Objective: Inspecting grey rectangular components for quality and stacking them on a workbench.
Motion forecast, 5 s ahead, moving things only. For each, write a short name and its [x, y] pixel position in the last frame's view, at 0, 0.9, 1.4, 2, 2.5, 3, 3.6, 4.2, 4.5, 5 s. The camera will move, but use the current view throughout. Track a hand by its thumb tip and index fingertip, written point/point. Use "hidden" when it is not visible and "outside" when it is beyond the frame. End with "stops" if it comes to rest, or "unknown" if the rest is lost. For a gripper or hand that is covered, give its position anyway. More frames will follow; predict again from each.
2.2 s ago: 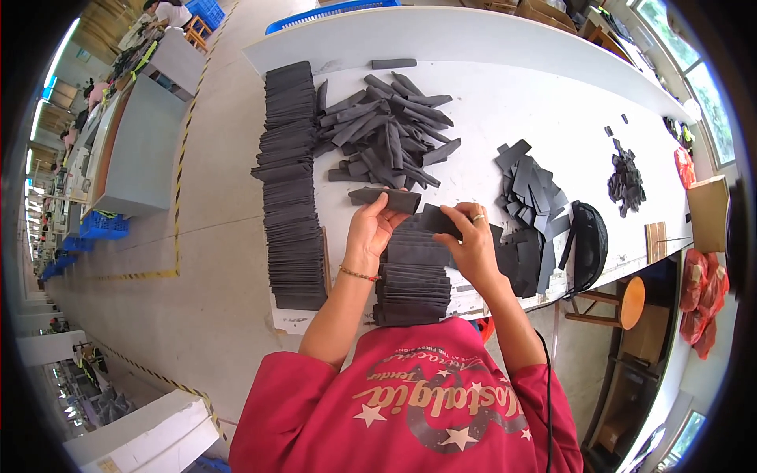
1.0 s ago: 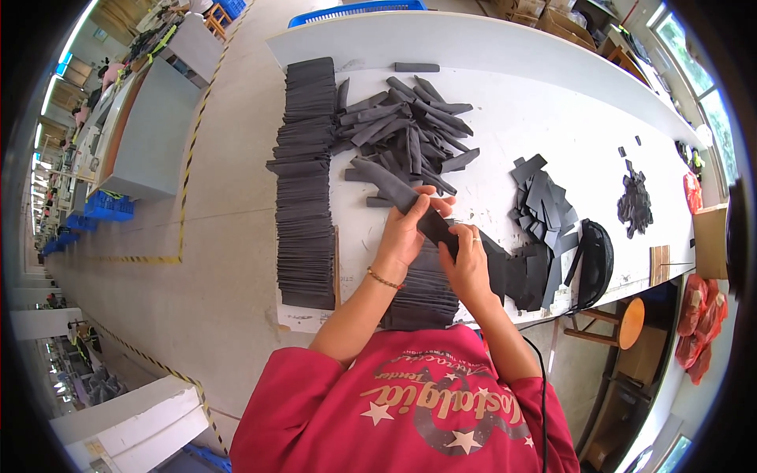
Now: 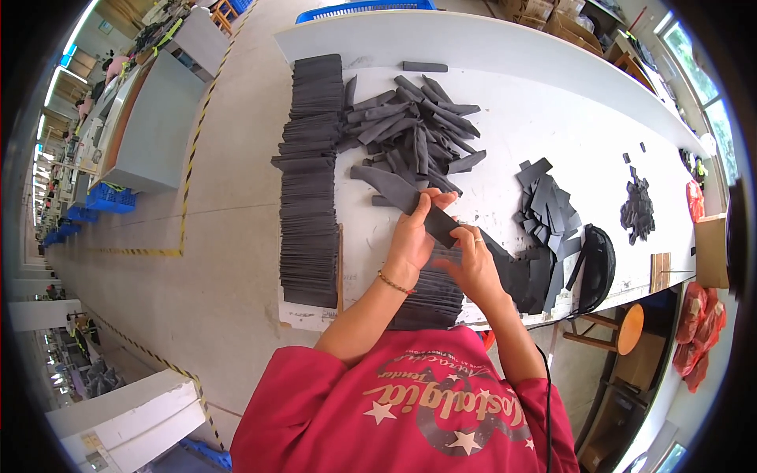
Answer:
grey fabric sleeve: [389, 188] [402, 203] [404, 206] [411, 200] [414, 201] [409, 203] [429, 245] [435, 262] stops
grey fabric sleeve: hidden hidden hidden hidden hidden hidden [415, 197] [412, 197] [403, 178] [416, 196]
left hand: [424, 194]/[435, 192] [422, 200]/[442, 202] [404, 185]/[422, 181] [412, 183]/[429, 180] [416, 183]/[432, 180] [398, 182]/[416, 173] [364, 203]/[377, 195] [404, 200]/[406, 195] [396, 184]/[393, 182] [402, 194]/[408, 200]
right hand: [445, 252]/[457, 237] [444, 240]/[448, 238] [444, 240]/[451, 238] [447, 235]/[455, 235] [447, 236]/[455, 233] [442, 226]/[447, 228] [460, 245]/[460, 248] [491, 260]/[497, 254] [482, 264]/[495, 254] [490, 281]/[503, 280]

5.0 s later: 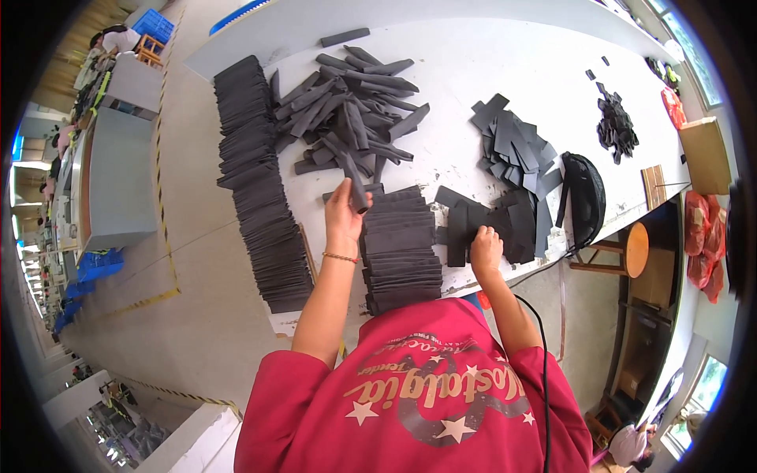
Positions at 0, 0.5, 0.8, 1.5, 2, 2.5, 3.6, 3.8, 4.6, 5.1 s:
grey fabric sleeve: [354, 180] [363, 190] [365, 191] [364, 189] [369, 190] [374, 189] [333, 198] [332, 201] [348, 206] [357, 203]
black rectangular insert: hidden [455, 217] [461, 218] [458, 223] [422, 211] [421, 199] [398, 214] [401, 215] [404, 216] hidden
left hand: [344, 180]/[353, 184] [358, 188]/[365, 185] [369, 193]/[367, 179] [365, 186]/[367, 180] [372, 185]/[375, 177] [382, 187]/[379, 175] [373, 187]/[392, 180] [357, 179]/[374, 171] [376, 188]/[397, 186] [362, 179]/[382, 172]
right hand: [470, 237]/[483, 233] [456, 230]/[469, 222] [465, 229]/[468, 225] [460, 221]/[470, 217] [427, 226]/[429, 200] [428, 210]/[427, 194] [414, 234]/[417, 219] [422, 236]/[424, 226] [406, 228]/[410, 224] [411, 227]/[414, 222]

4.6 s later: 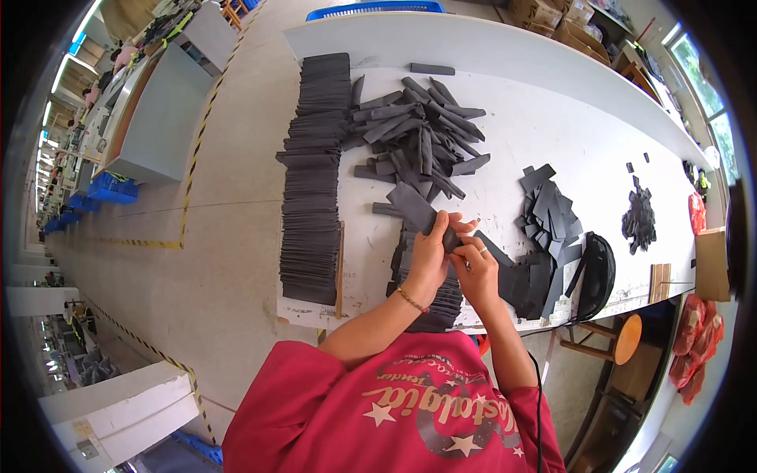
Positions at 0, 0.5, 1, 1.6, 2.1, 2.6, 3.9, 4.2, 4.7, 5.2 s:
grey fabric sleeve: [420, 214] [430, 214] [423, 218] [403, 200] [424, 210] [431, 215] [402, 195] [418, 214] [423, 213] [429, 225]
left hand: [440, 210]/[457, 215] [433, 197]/[449, 198] [423, 201]/[439, 198] [387, 177]/[408, 172] [416, 188]/[434, 190] [426, 194]/[444, 209] [389, 171]/[409, 177] [409, 186]/[424, 193] [413, 186]/[428, 194] [404, 185]/[421, 186]
right hand: [452, 253]/[458, 250] [457, 254]/[462, 250] [452, 253]/[456, 247] [473, 239]/[471, 235] [441, 236]/[442, 236] [451, 242]/[450, 244] [460, 234]/[459, 224] [449, 236]/[444, 243] [440, 247]/[445, 238] [457, 240]/[453, 244]

